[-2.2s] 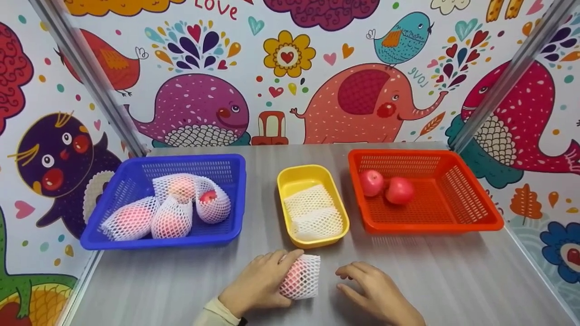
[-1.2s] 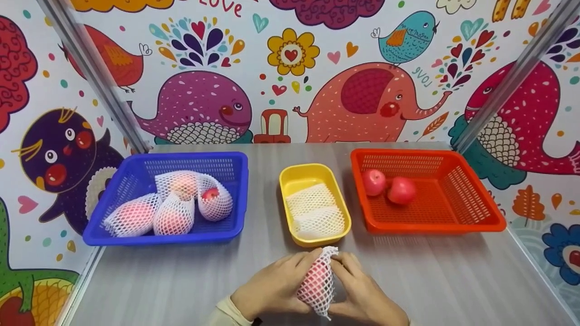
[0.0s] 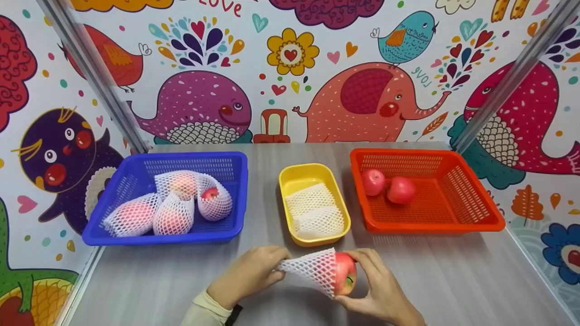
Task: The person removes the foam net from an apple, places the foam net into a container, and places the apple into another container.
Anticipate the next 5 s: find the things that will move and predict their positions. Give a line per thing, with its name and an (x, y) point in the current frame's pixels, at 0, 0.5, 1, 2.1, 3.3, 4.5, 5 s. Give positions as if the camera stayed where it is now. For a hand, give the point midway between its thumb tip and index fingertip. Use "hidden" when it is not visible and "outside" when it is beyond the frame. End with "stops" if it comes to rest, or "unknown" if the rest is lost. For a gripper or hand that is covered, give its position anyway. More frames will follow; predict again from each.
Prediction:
red apple: (337, 273) (342, 274) (343, 277) (340, 274) (400, 207) hidden (435, 189)
white foam net: (314, 271) (298, 208) (307, 170) (304, 175) stops
left hand: (284, 271) (276, 212) (289, 176) (283, 205) (271, 268) (268, 275) (271, 271)
right hand: (339, 280) (345, 281) (344, 284) (341, 281) (403, 213) unknown

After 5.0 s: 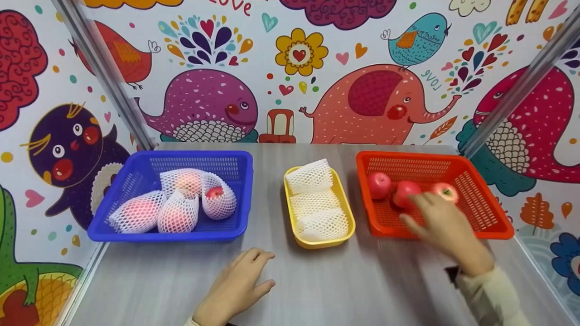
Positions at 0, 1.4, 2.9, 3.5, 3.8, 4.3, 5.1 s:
red apple: (177, 218) (177, 218) (187, 209) (194, 199) (230, 216) (288, 263) (294, 274)
white foam net: (178, 214) (178, 214) (192, 205) (201, 196) (239, 214) (297, 262) (302, 275)
left hand: (274, 273) (238, 233) (188, 210) (195, 203) (231, 220) (286, 265) (295, 278)
right hand: (404, 211) (360, 268) (351, 282) (347, 284) stops

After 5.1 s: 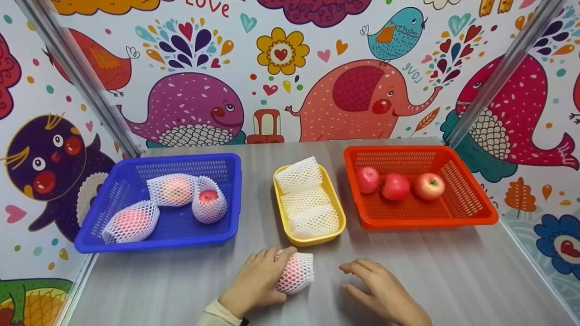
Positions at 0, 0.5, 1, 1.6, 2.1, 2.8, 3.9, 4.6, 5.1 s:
red apple: (287, 273) (301, 278) (311, 282) (315, 277) (324, 278) (329, 280) (334, 281) (330, 283) (352, 256)
white foam net: (295, 273) (308, 278) (317, 283) (315, 279) (308, 274) (307, 193) (305, 197) stops
left hand: (289, 276) (301, 280) (310, 281) (300, 277) (279, 275) (284, 203) (287, 209) (274, 266) (275, 266)
right hand: (340, 283) (329, 280) (315, 286) (323, 284) (326, 284) (331, 287) (334, 288) (331, 289) (354, 261)

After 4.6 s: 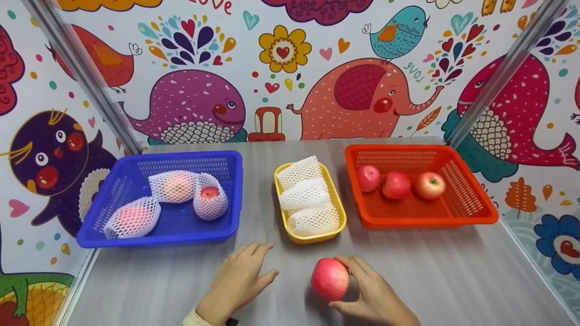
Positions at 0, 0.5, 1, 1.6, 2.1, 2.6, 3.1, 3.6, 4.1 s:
red apple: (330, 279) (352, 253) (394, 207) (434, 201) (437, 205) stops
left hand: (274, 263) (275, 263) (274, 266) (271, 271) (270, 272) (274, 271) (278, 271) (278, 269) (246, 234)
right hand: (331, 286) (354, 259) (397, 213) (436, 210) (437, 217) (418, 205) (368, 242) (359, 257) (355, 258)

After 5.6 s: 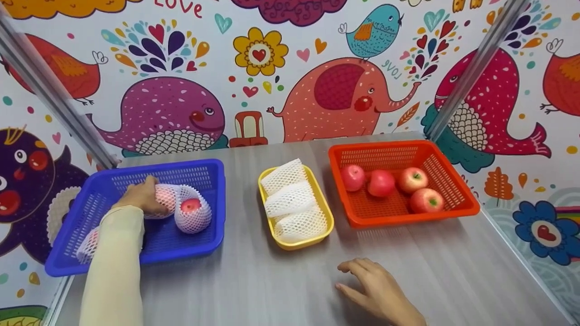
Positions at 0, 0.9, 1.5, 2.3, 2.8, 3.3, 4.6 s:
red apple: (161, 200) (148, 191) (184, 214) (267, 266) (275, 279) (279, 282) (308, 292)
white foam net: (163, 199) (155, 190) (193, 213) (275, 264) (283, 279) (285, 281) (313, 293)
left hand: (161, 203) (148, 195) (189, 218) (270, 267) (278, 280) (277, 284) (306, 296)
right hand: (338, 282) (333, 286) (331, 286) (328, 291) (327, 291) (328, 289) (320, 301)

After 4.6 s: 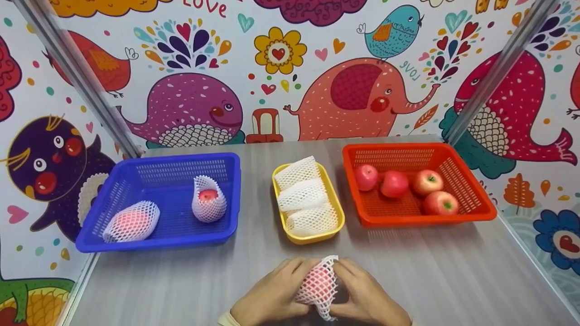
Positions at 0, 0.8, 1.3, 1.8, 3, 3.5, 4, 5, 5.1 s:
red apple: (315, 284) (329, 277) (340, 272) (338, 277) (343, 276) (345, 271) (343, 270) (403, 193) (404, 195)
white foam net: (320, 285) (317, 276) (301, 251) (311, 177) (310, 198) stops
left hand: (314, 288) (287, 281) (272, 251) (284, 184) (289, 203) (282, 236) (269, 273) (269, 277) (269, 278)
right hand: (326, 294) (334, 282) (342, 278) (341, 284) (346, 283) (348, 279) (346, 276) (404, 199) (405, 201)

